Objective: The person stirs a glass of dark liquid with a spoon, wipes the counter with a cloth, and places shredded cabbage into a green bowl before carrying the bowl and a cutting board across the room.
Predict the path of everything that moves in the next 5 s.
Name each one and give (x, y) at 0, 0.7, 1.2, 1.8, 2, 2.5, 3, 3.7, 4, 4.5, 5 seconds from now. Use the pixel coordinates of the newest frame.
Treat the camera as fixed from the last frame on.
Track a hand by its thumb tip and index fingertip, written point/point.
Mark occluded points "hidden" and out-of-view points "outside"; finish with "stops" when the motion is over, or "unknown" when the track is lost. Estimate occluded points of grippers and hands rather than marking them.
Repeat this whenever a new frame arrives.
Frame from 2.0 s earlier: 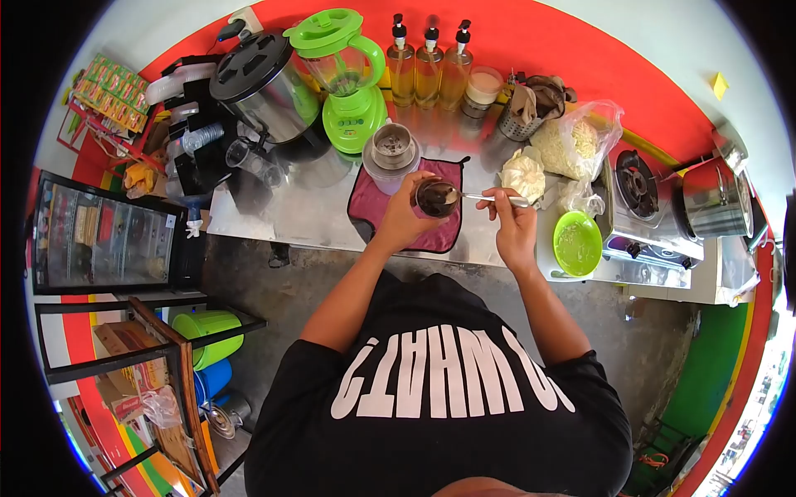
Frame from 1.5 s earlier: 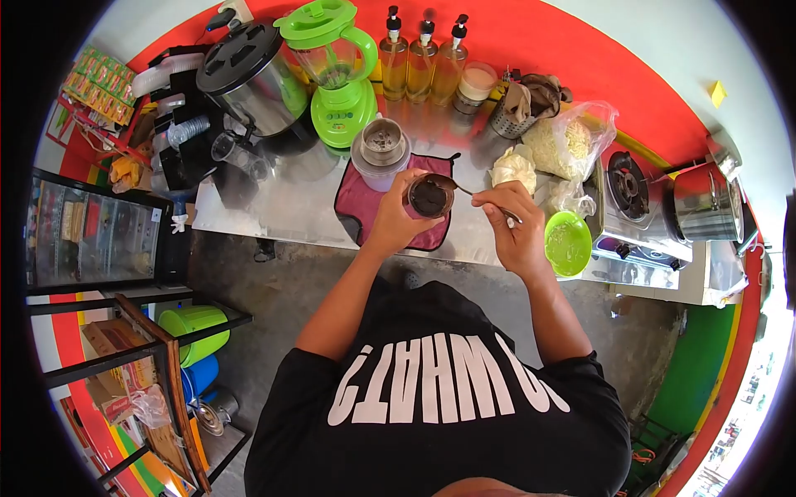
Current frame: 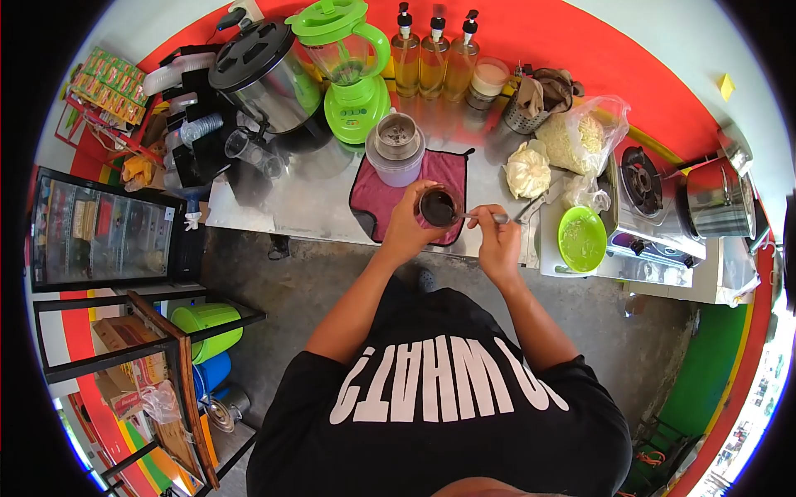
glass of dark liquid: (437, 207) (441, 213) (446, 218) (437, 207) (433, 205) (428, 205) (426, 205) (432, 199) (454, 184) (455, 182) (448, 179)
metal spoon: (470, 216) (468, 224) (475, 216) (461, 211) (451, 205) (448, 204) (453, 201) (456, 199) (478, 185) (481, 182) (475, 177)
left hand: (452, 228)/(434, 183) (454, 234)/(438, 190) (457, 239)/(442, 195) (452, 228)/(436, 184) (448, 225)/(434, 183) (440, 225)/(426, 186) (425, 226)/(412, 191) (389, 232)/(384, 211) (392, 225)/(380, 199) (415, 176)/(365, 134) (410, 172)/(370, 136)
right hand: (476, 212)/(470, 215) (473, 222)/(469, 222) (482, 218)/(480, 215) (470, 219)/(463, 209) (461, 217)/(453, 207) (454, 204)/(451, 202) (434, 223)/(441, 190) (423, 217)/(439, 183) (444, 199)/(461, 169) (444, 197)/(463, 166) (437, 195)/(454, 163)

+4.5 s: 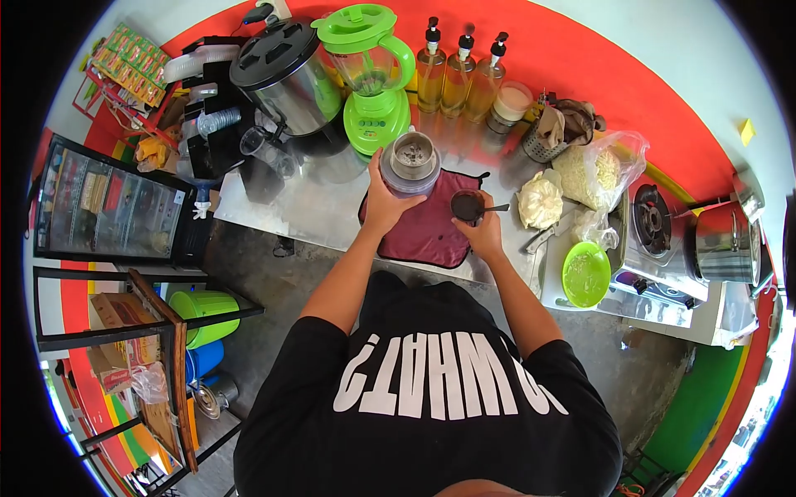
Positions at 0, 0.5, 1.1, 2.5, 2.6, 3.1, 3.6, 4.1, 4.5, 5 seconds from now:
glass of dark liquid: (466, 206) (460, 203) (411, 186) (269, 202) (262, 196) (249, 179) stops
metal spoon: (493, 209) (487, 204) (440, 187) (283, 198) (276, 192) (262, 175) (264, 176) hidden hidden hidden
lilac flask with steel top: (410, 164) (409, 166) (348, 172) (297, 159) stops
maroon and grey cloth: (423, 219) (423, 219) (423, 219) (423, 219) (423, 219) (423, 219) (423, 219) (424, 213) (440, 183) (479, 172)
left hand: (428, 198)/(381, 149) (423, 192)/(387, 152) (358, 195)/(327, 166) (248, 214)/(239, 194) (247, 215)/(236, 193) (246, 202)/(237, 182) (259, 218)/(254, 212) (341, 234)/(347, 210) (371, 241)/(367, 206) (375, 241)/(371, 206)
right hand: (454, 220)/(477, 191) (447, 218)/(468, 187) (397, 200)/(419, 169) (263, 218)/(275, 186) (256, 212)/(268, 181) (241, 193)/(255, 165) (262, 214)/(272, 189) (363, 219)/(370, 189) (393, 173)/(405, 148) (450, 147)/(467, 129)

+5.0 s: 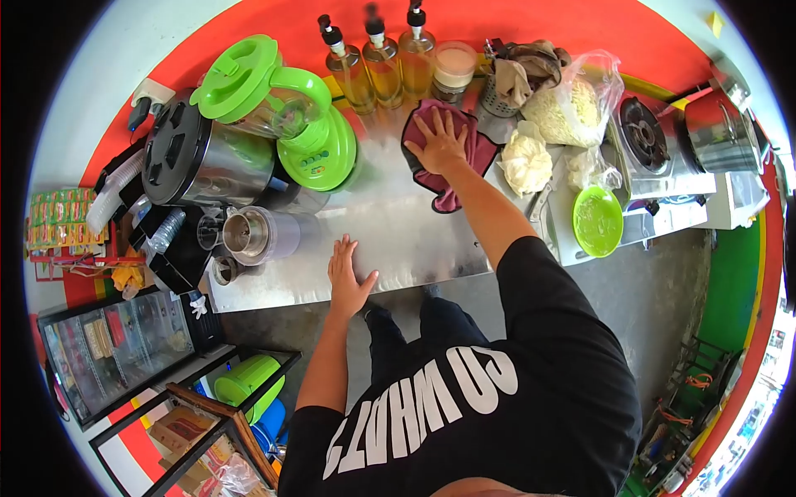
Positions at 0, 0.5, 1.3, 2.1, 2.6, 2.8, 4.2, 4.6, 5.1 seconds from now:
maroon and grey cloth: (448, 152) (467, 189) (486, 249) (369, 309) (363, 305) (354, 314) (337, 295) (383, 272) (446, 233)
left hand: (374, 274)/(354, 242) (375, 270)/(356, 241) (445, 259)/(453, 244) (336, 310)/(343, 303) (313, 314)/(318, 308) (300, 313)/(305, 308) (267, 275)/(309, 283) (323, 264)/(330, 270) (385, 272)/(376, 248)
right hand: (407, 142)/(417, 114) (429, 196)/(449, 159) (441, 282)/(469, 247) (386, 330)/(389, 319) (399, 326)/(400, 318) (390, 338)/(394, 328) (383, 306)/(377, 295) (441, 291)/(446, 276) (479, 267)/(500, 243)

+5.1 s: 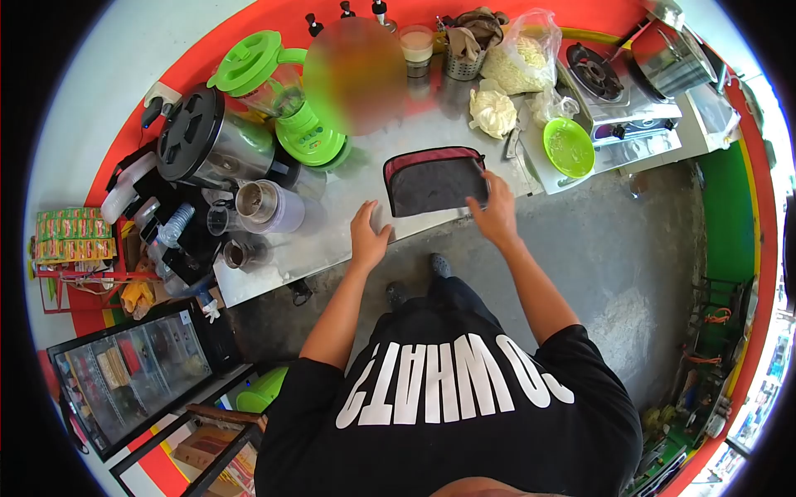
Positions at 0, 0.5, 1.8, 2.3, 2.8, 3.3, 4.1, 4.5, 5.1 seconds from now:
glass of dark liquid: (236, 253) (236, 253) (236, 253) (236, 254) (230, 278) (214, 325) (217, 324) (225, 300) (249, 261)
metal spoon: hidden hidden hidden (251, 237) (246, 264) hidden hidden (241, 287) (268, 249)
maroon and grey cloth: (435, 181) (391, 140) (351, 236) (306, 236) (264, 273) (227, 278) (234, 284) (259, 276) (311, 249)
left hand: (387, 223)/(375, 204) (344, 272)/(325, 250) (263, 280)/(241, 281) (254, 256)/(230, 245) (246, 277)/(227, 267) (230, 323)/(210, 317) (232, 322)/(212, 315) (241, 300)/(220, 289) (266, 265)/(246, 249)
right hand: (469, 198)/(483, 172) (370, 157)/(391, 122) (357, 260)/(362, 214) (310, 237)/(316, 202) (281, 283)/(278, 254) (239, 282)/(234, 248) (260, 296)/(243, 281) (284, 277)/(273, 255) (325, 243)/(329, 218)

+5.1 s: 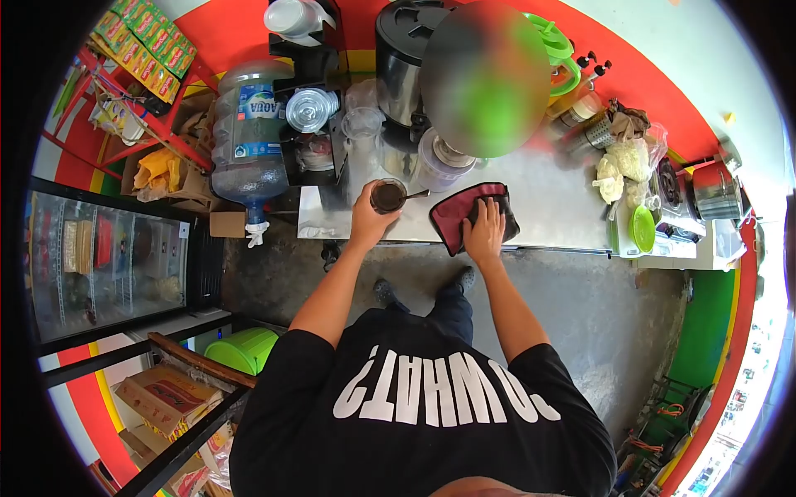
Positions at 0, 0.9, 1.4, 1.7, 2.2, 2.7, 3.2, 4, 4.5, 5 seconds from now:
metal spoon: (414, 195) (404, 193) (401, 190) (406, 192) (391, 187) (398, 193) (398, 192) (397, 197) (394, 193) (393, 191)
left hand: (400, 211)/(382, 182) (396, 216)/(379, 176) (395, 215)/(381, 178) (395, 216)/(380, 179) (395, 216)/(379, 178) (394, 216)/(380, 180) (395, 216)/(380, 178) (395, 217)/(385, 176) (395, 216)/(388, 170) (389, 217)/(390, 167)
right hand: (465, 219)/(480, 198) (410, 193)/(408, 189) (401, 188)/(400, 186) (401, 192)/(402, 193) (394, 185)/(394, 181) (405, 198)/(399, 192) (404, 196)/(398, 188) (399, 199)/(399, 195) stops

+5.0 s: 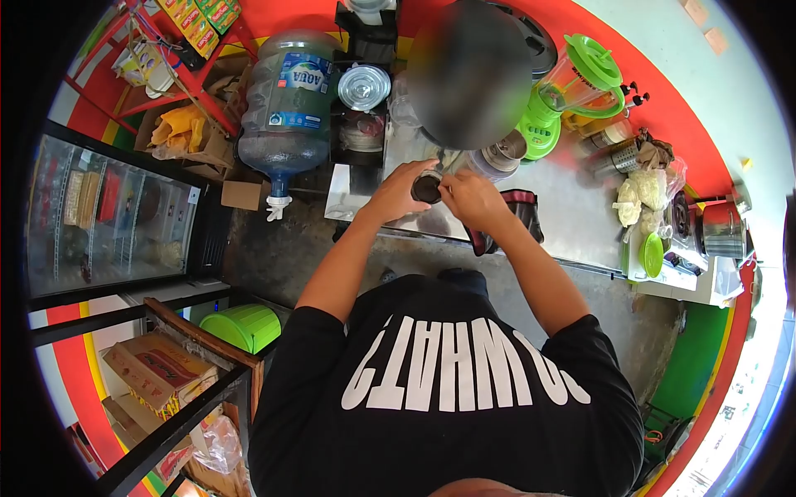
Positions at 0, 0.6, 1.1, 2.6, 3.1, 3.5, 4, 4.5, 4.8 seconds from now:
right hand: (442, 191)/(447, 188) (440, 194)/(445, 192) (448, 169)/(452, 171) (457, 187)/(451, 189) (455, 195)/(451, 189) (450, 194)/(448, 190) (456, 191)/(453, 187) (447, 200)/(444, 195) (453, 189)/(450, 184)

